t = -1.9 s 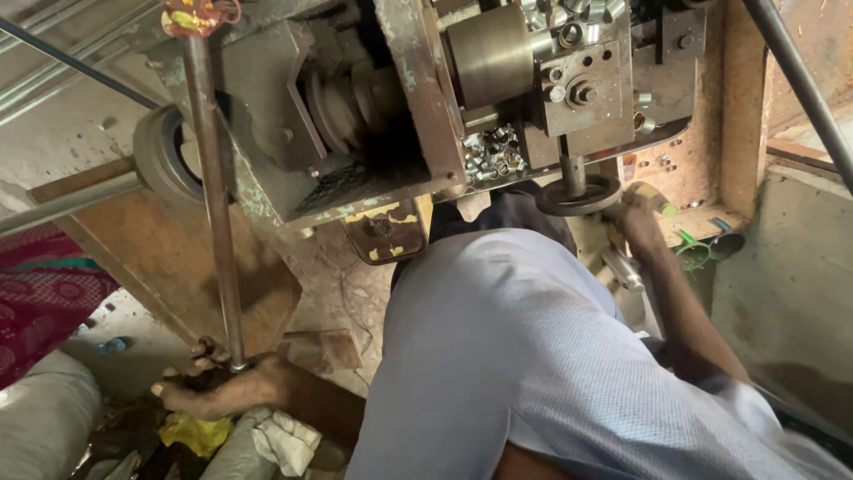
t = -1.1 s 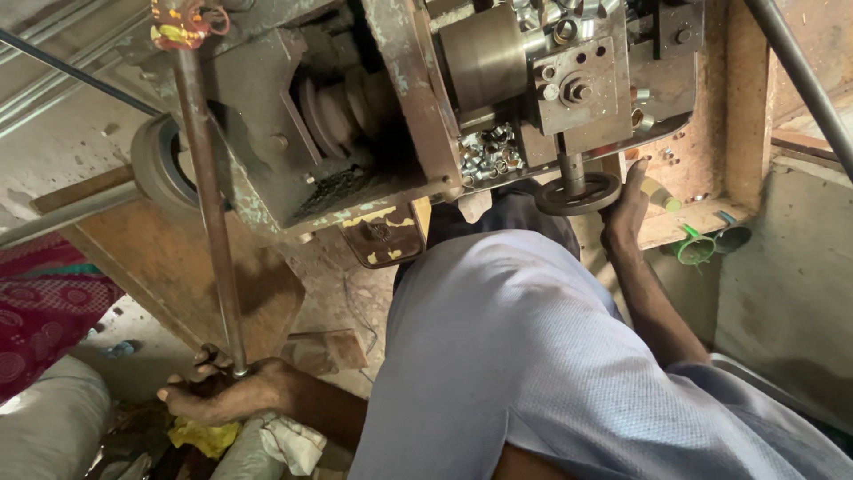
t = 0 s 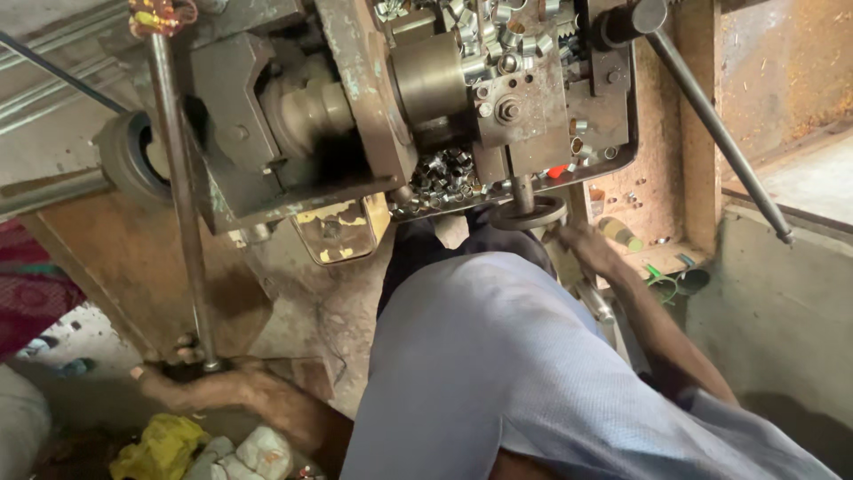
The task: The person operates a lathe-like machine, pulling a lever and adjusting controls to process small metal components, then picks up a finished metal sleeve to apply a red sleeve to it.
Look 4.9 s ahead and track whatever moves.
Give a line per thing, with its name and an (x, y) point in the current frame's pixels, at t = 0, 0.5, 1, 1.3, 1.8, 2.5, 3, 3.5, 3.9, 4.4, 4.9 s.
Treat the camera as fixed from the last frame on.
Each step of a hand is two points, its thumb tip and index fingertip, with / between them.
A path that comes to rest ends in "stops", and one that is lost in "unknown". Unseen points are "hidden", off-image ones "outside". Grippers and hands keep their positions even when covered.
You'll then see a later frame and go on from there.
long steel lever with knob end: (183, 200) (211, 163) (229, 167) (243, 193) (258, 205) (256, 204) (248, 224) (278, 256) (283, 248) (273, 184) (253, 151)
round metal handwheel: (528, 215) (528, 204) (550, 193) stops
shiny metal sleeve ring: hidden hidden hidden hidden (600, 8) (553, 108) (561, 114) stops
left hand: (129, 378)/(133, 357) (253, 315)/(238, 306) (263, 296)/(252, 282) (284, 312)/(271, 298) (297, 300)/(285, 285) (307, 290)/(287, 276) (304, 280)/(272, 269) (311, 287)/(281, 284) (323, 287)/(283, 281) (325, 275)/(287, 256) (323, 265)/(296, 261)
right hand: (552, 236)/(546, 232) (564, 213)/(578, 199) outside outside (594, 31)/(586, 10) (540, 120)/(549, 97) (596, 139)/(592, 130) (590, 262)/(591, 261) (590, 274)/(598, 278) (582, 150)/(650, 79) (607, 107)/(607, 70)

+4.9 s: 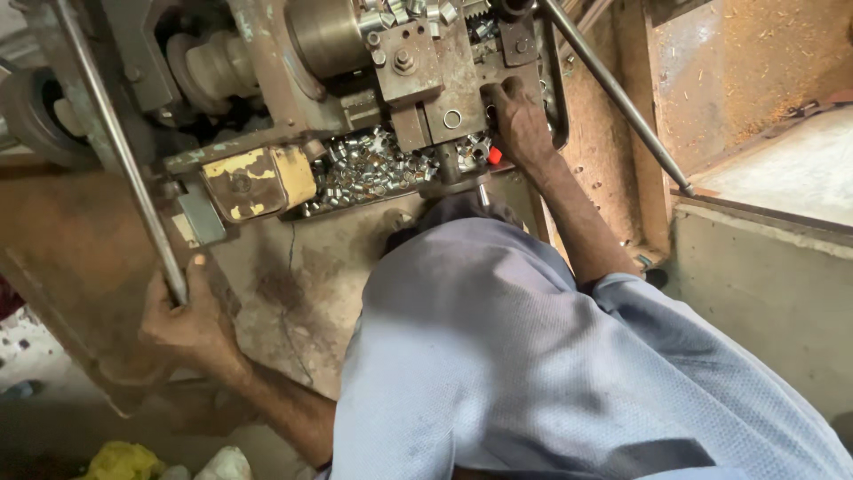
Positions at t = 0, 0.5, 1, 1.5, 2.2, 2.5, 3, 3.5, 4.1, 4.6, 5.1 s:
long steel lever with knob end: (117, 147) (116, 160) (130, 183) (130, 193) (138, 229) (144, 230) (150, 224) (146, 225) (133, 210) (87, 158) (89, 147)
shiny metal sleeve ring: (452, 119) (452, 119) (452, 119) (452, 119) (452, 119) (452, 119) (452, 119) (452, 119) (442, 136) (445, 107) (440, 119)
left hand: (198, 261)/(169, 257) (195, 264)/(180, 276) (186, 261)/(161, 262) (182, 260)/(151, 257) (177, 265)/(147, 256) (177, 263)/(156, 259) (181, 262)/(164, 260) (185, 272)/(156, 261) (186, 268)/(157, 271) (141, 289)/(120, 291) (279, 200)/(248, 191)
right hand: (497, 120)/(487, 84) (487, 105)/(491, 86) (435, 57)/outside (447, 20)/outside (407, 15)/outside outside (397, 11)/outside outside (435, 147)/(437, 115) (438, 129)/(459, 50) (437, 134)/(449, 119)

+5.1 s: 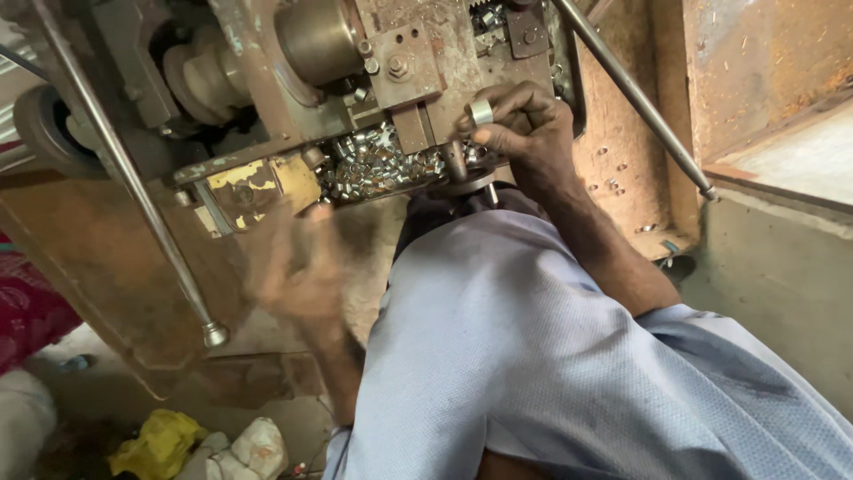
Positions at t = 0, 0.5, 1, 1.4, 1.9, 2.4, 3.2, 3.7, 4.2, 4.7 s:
shiny metal sleeve ring: (481, 112) (463, 132) (455, 159) (448, 180) (429, 183) (409, 187) (364, 203) (382, 168) (400, 170) (417, 173)
red plastic handle: (513, 141) (513, 141) (513, 141) (513, 141) (513, 141) (513, 141) (505, 140) (556, 153) (474, 140) (441, 168)
left hand: (316, 207)/(285, 199) (444, 188)/(420, 142) (446, 193)/(461, 162) (442, 192)/(447, 154) (445, 199)/(459, 167) (403, 191)/(399, 178) (336, 216)/(363, 217) (368, 185)/(375, 155) (398, 184)/(391, 153) (423, 188)/(408, 156)
right hand: (478, 129)/(491, 113) (469, 153)/(474, 142) (453, 187)/(456, 181) (447, 196)/(436, 193) (451, 202)/(443, 198) (520, 151)/(525, 149) (506, 125)/(518, 126) (576, 149)/(572, 156) (515, 157)/(526, 126) (485, 178)/(483, 147)

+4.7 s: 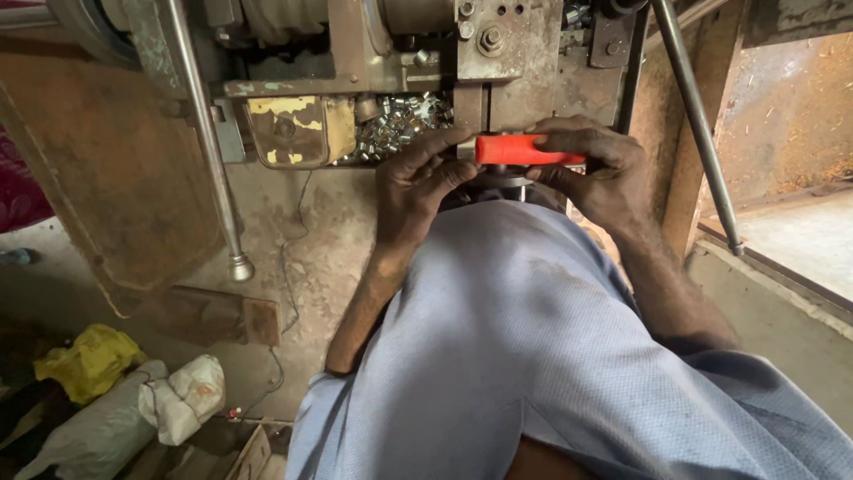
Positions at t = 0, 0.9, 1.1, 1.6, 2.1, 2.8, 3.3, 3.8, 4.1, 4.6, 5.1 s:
long steel lever with knob end: (204, 127) (204, 127) (204, 127) (204, 127) (204, 127) (204, 127) (204, 127) (204, 127) (204, 127) (204, 127) (203, 79)
shiny metal sleeve ring: (467, 151) (467, 165) (473, 180) (462, 193) (465, 201) (463, 214) (406, 192) hidden hidden hidden hidden
red plastic handle: (528, 149) (530, 168) (534, 189) (517, 204) (516, 212) (513, 219) (561, 187) (573, 178) (568, 116) stops
left hand: (469, 168)/(462, 131) (485, 188)/(479, 147) (488, 200)/(483, 164) (474, 209)/(475, 179) (477, 214)/(474, 182) (476, 233)/(474, 205) (429, 199)/(427, 183) (424, 171)/(428, 172) (412, 153)/(393, 139) (254, 232)/(245, 220) (243, 181)/(248, 199)
right hand: (531, 174)/(539, 142) (539, 191)/(542, 159) (527, 203)/(527, 174) (510, 219)/(513, 192) (506, 214)/(509, 186) (507, 232)/(493, 203) (558, 205)/(546, 182) (578, 171)/(566, 178) (582, 157)/(579, 151) (611, 67)/(595, 59) outside

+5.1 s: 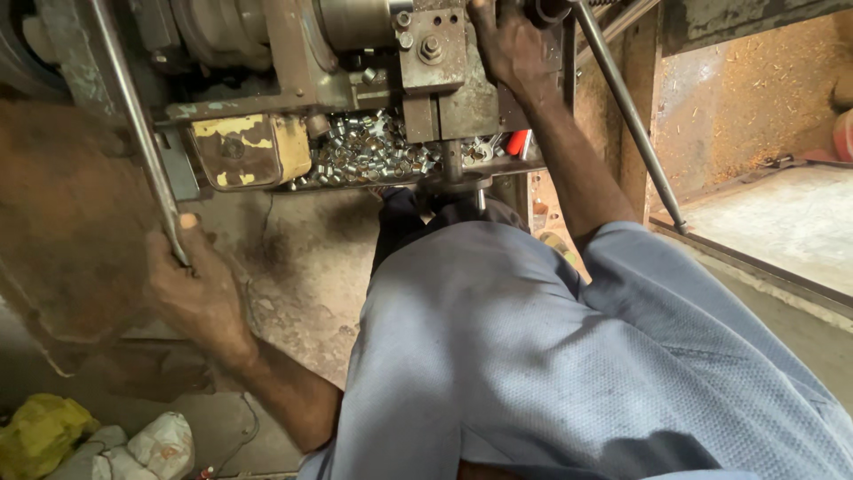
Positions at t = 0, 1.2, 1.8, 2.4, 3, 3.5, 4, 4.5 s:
long steel lever with knob end: (137, 127) (102, 167) (54, 110) (54, 94) (48, 106) (49, 96) (115, 100) (87, 123)
short steel rod: (526, 144) (526, 144) (526, 144) (526, 144) (526, 144) (526, 144) (526, 144) (523, 124)
left hand: (190, 222)/(198, 240) (179, 235)/(185, 224) (181, 235)/(176, 219) (173, 233)/(155, 209) (168, 232)/(145, 194) (160, 237)/(148, 199) (187, 226)/(166, 197) (161, 210)/(88, 198)
right hand: (486, 10)/(509, 13) (375, 121)/(350, 85) (361, 88)/(370, 84) (371, 84)/(378, 75) (361, 130)/(359, 91) (439, 247)/(446, 243) (485, 228)/(489, 227) (514, 138)/(524, 128)

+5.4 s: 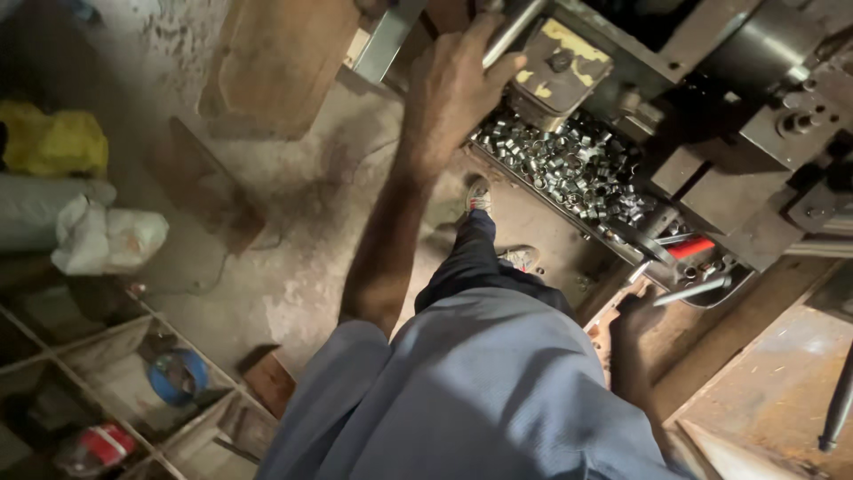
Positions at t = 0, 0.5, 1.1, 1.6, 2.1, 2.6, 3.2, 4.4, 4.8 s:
long steel lever with knob end: (513, 29) (483, 41) (505, 17) (479, 27) (484, 47) (442, 97) hidden hidden hidden
short steel rod: (690, 291) (589, 278) (598, 181) (593, 167) (615, 177) (611, 164) (590, 164) (560, 212) (587, 167)
left hand: (518, 58)/(497, 20) (509, 56)/(488, 40) (513, 59)/(485, 38) (484, 55)/(459, 57) (495, 79)/(468, 51) (484, 86)/(441, 86) (445, 139)/(414, 88) (404, 59)/(377, 47) (388, 87)/(394, 37)
right hand: (664, 282)/(647, 289) (582, 302)/(594, 300) (578, 190)/(599, 195) (588, 194)/(600, 193) (598, 185)/(597, 199) (587, 185)/(601, 166) (578, 182)/(587, 186) (548, 236)/(557, 251) (561, 198)/(551, 205)

